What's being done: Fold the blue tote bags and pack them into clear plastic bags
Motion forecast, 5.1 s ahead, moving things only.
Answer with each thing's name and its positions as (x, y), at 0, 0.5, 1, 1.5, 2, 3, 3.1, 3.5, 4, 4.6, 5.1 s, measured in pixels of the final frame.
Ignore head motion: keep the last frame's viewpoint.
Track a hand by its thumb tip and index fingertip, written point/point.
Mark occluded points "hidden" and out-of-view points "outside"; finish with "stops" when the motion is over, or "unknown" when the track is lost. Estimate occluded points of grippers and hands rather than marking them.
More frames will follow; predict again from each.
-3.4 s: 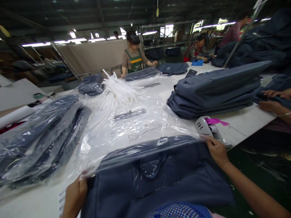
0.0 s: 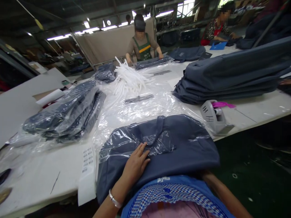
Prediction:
blue tote bag: (157, 151) (156, 149) (151, 146) (147, 142) (143, 137) (126, 113) (125, 111) (121, 108) (133, 118) (137, 122) (136, 124)
clear plastic bag: (150, 126) (150, 125) (147, 123) (145, 122) (140, 118) (123, 100) (122, 99) (119, 96) (131, 104) (133, 109) (132, 113)
left hand: (148, 159)/(150, 152) (146, 152)/(148, 150) (146, 144)/(148, 144) (145, 149)/(148, 147) (138, 155)/(145, 137) (123, 114)/(124, 105) (122, 113)/(123, 105) (118, 110)/(116, 103) (126, 128)/(127, 114) (128, 140)/(135, 125) (130, 142)/(140, 129)
right hand: (192, 168)/(186, 166) (182, 177)/(176, 165) (168, 161)/(166, 155) (161, 156)/(158, 150) (158, 164)/(150, 149) (160, 107)/(160, 107) (156, 106)/(157, 106) (157, 105)/(156, 107) unknown

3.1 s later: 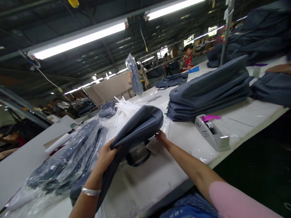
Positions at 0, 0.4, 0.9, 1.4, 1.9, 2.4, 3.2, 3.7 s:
blue tote bag: (122, 144) (119, 142) (130, 151) (136, 154) (136, 156) (137, 156) (141, 154) (148, 151)
clear plastic bag: (119, 133) (116, 131) (128, 135) (131, 139) (131, 143) (133, 142) (138, 142) (144, 143)
left hand: (120, 146)/(120, 138) (116, 144)/(115, 138) (126, 161)/(126, 146) (129, 175)/(135, 156) (133, 178)/(140, 159) (133, 181)/(140, 163) (140, 173)/(142, 155) (107, 174)/(111, 164)

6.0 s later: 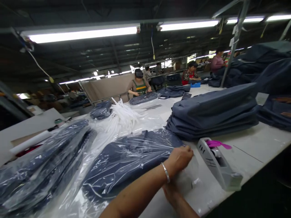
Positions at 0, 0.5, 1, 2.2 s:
clear plastic bag: (135, 159) (141, 168) (148, 179) (146, 182)

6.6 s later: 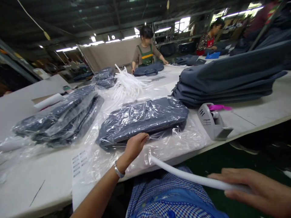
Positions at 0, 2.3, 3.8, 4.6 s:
white foam strip: (200, 180) hidden hidden (153, 134)
left hand: (148, 138)/(150, 139) (154, 152)/(161, 151) (109, 147)/(105, 133) (128, 143)/(128, 134)
right hand: (222, 186)/(211, 175) (151, 165)/(144, 161) (160, 123)/(159, 115) (181, 147)/(176, 138)

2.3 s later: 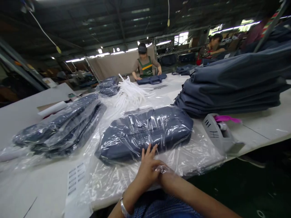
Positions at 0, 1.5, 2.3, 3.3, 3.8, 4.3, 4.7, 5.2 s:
left hand: (158, 168)/(165, 166) (108, 161)/(106, 145) (129, 155)/(130, 145) (129, 158)/(129, 145) (129, 158)/(129, 145) (129, 157)/(129, 145) (128, 157)/(131, 146) (123, 158)/(132, 148)
right hand: (155, 184)/(146, 178) (163, 134)/(162, 124) (187, 162)/(181, 151) (230, 155)/(230, 152) (236, 170)/(241, 159) (233, 165)/(234, 159) (181, 151)/(174, 140) (184, 141)/(176, 132)

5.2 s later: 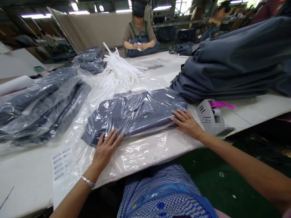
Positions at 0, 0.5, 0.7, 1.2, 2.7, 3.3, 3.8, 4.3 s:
clear plastic bag: (137, 127) (137, 127) (137, 127) (134, 124) (139, 115) (133, 116) (140, 115) (141, 116)
left hand: (113, 144)/(122, 134) (113, 145)/(123, 136) (111, 145)/(123, 136) (113, 145)/(124, 136) (96, 132)/(98, 137) (101, 129)/(99, 134) (97, 131)/(98, 131) (95, 136)/(96, 140)
right hand: (177, 126)/(170, 117) (193, 128)/(182, 124) (182, 152)/(175, 145) (173, 126)/(169, 126) (166, 114)/(168, 117) (163, 114)/(164, 117) stops

